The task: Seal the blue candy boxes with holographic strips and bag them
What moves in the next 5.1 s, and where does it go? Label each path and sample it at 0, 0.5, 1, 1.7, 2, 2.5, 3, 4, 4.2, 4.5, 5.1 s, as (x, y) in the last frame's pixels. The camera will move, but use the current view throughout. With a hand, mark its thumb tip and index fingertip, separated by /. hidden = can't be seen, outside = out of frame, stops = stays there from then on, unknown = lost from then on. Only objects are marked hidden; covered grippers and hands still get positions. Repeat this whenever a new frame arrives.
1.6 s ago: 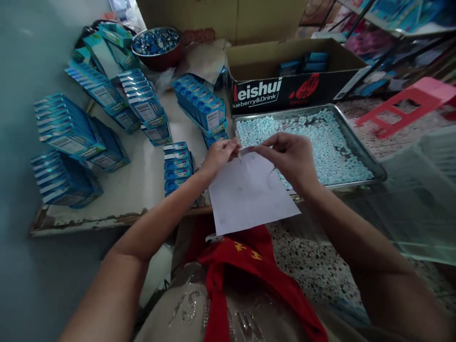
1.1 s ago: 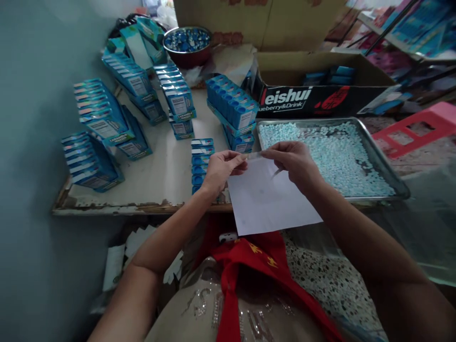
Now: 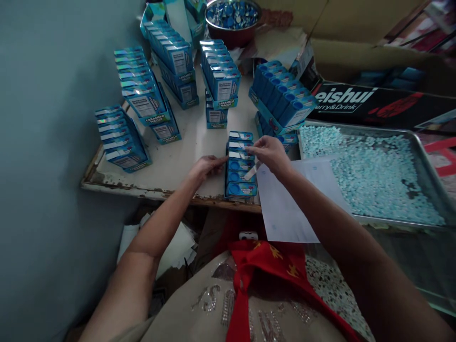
white sticker backing sheet: (301, 201) (301, 201) (301, 201) (301, 201) (301, 201) (298, 203) (311, 202) (315, 191) stops
holographic strip: (251, 172) (248, 158) (235, 162) (240, 163) (244, 163) hidden hidden hidden hidden hidden hidden
holographic strip: hidden hidden hidden hidden hidden hidden hidden (384, 164) (359, 164) (292, 172) (234, 175)
holographic strip: hidden hidden hidden hidden hidden hidden hidden (417, 198) (398, 195) (316, 198) (252, 195)
left hand: (233, 155)/(219, 161) (243, 158)/(235, 165) (227, 160)/(222, 169) (226, 165)/(219, 170) (226, 138)/(222, 140) (324, 168)/(312, 169) (346, 165)/(337, 166) (364, 141)/(328, 159) (343, 162)/(308, 164) (278, 166)/(265, 172) (229, 173)/(220, 179)
right hand: (242, 148)/(254, 149) (240, 134)/(258, 138) (244, 162)/(253, 154) (252, 160)/(258, 153) (300, 160)/(298, 148) (326, 184)/(317, 185) (356, 158)/(344, 154) (366, 163)/(363, 172) (353, 164)/(350, 171) (291, 166)/(299, 176) (244, 174)/(249, 179)

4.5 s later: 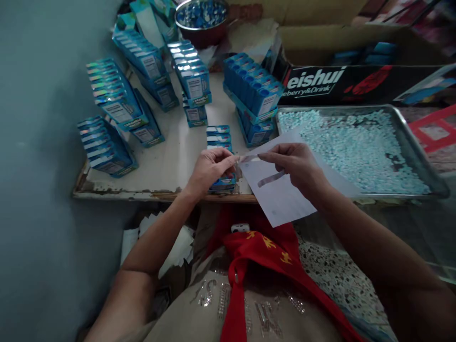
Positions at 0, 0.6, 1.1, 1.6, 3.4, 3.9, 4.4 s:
tray of blue candy boxes: (220, 154) (220, 154) (220, 154) (220, 154) (184, 158) (161, 156) (161, 156)
holographic strip: (249, 159) (207, 169) (212, 168) (170, 156) stops
holographic strip: (269, 179) (224, 186) (232, 180) (221, 182) (169, 166) stops
left hand: (243, 156)/(235, 163) (204, 168)/(198, 175) (209, 173)/(200, 177) (221, 181)/(216, 191) (172, 186)/(170, 161) (225, 145)/(208, 124) (251, 68)/(244, 74)
right hand: (255, 153)/(266, 162) (221, 168)/(226, 172) (221, 160)/(236, 164) (215, 146)/(236, 159) (180, 150)/(189, 140) (274, 81)/(263, 92) (265, 68)/(256, 75)

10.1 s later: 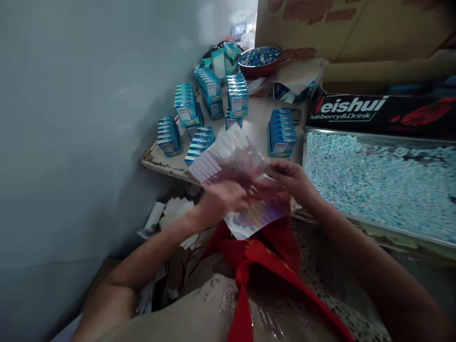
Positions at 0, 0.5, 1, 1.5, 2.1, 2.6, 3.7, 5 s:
holographic sticker sheet: (241, 181) (284, 173) (288, 170) (309, 174) (297, 178) (287, 182) (298, 186) (298, 186)
holographic strip: hidden hidden hidden hidden hidden hidden (246, 121) (231, 136)
left hand: (243, 204)/(239, 200) (275, 131)/(274, 134) (292, 129)/(290, 133) (307, 123)/(307, 127) (302, 124)/(304, 128) (298, 131)/(299, 135) (231, 106)/(240, 124) (225, 138)/(222, 138)
right hand: (263, 173)/(261, 171) (332, 161)/(338, 142) (334, 136)/(333, 130) (349, 123)/(352, 129) (313, 125)/(306, 129) (311, 137)/(302, 136) (250, 113)/(257, 119) unknown

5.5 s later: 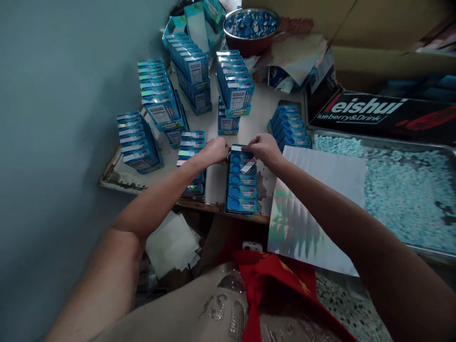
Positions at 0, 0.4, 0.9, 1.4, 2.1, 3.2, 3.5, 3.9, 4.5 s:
holographic sticker sheet: (316, 207) (316, 207) (316, 207) (316, 207) (316, 207) (315, 206) (323, 206) (327, 205) (320, 201)
holographic strip: (239, 148) (264, 146) stops
holographic strip: (248, 165) (265, 148) (268, 145) (267, 149) (255, 158) hidden hidden hidden hidden
left hand: (231, 155)/(228, 153) (232, 153)/(232, 152) (245, 146)/(244, 151) (259, 147)/(253, 155) (256, 155)/(241, 160) (328, 160)/(326, 152) (334, 160)/(342, 152) (348, 157)/(349, 152) (343, 150)/(342, 151)
right hand: (241, 150)/(246, 153) (254, 132)/(265, 136) (279, 143)/(286, 128) (276, 144)/(288, 135) (264, 159)/(272, 151) (379, 174)/(372, 170) (382, 165)/(383, 149) (382, 156)/(376, 143) (357, 173)/(346, 171)

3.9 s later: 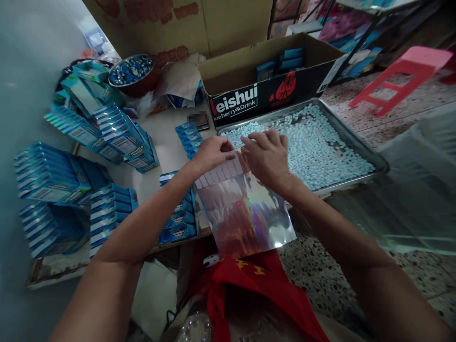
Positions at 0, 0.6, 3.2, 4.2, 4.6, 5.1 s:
holographic sticker sheet: (242, 202) (239, 200) (226, 217) (226, 217) (226, 217) (233, 211)
holographic strip: hidden (241, 162) (169, 205) (169, 205) (169, 205) hidden
holographic strip: hidden hidden (185, 209) (167, 216) (170, 212) hidden
left hand: (233, 158)/(231, 154) (229, 153)/(228, 155) (155, 208)/(155, 215) (156, 214)/(158, 222) (164, 212)/(166, 221) (187, 173)/(188, 177)
right hand: (246, 150)/(238, 142) (242, 169)/(238, 169) (163, 188)/(184, 187) (175, 211)/(179, 203) (178, 207)/(180, 198) (240, 176)/(238, 171)

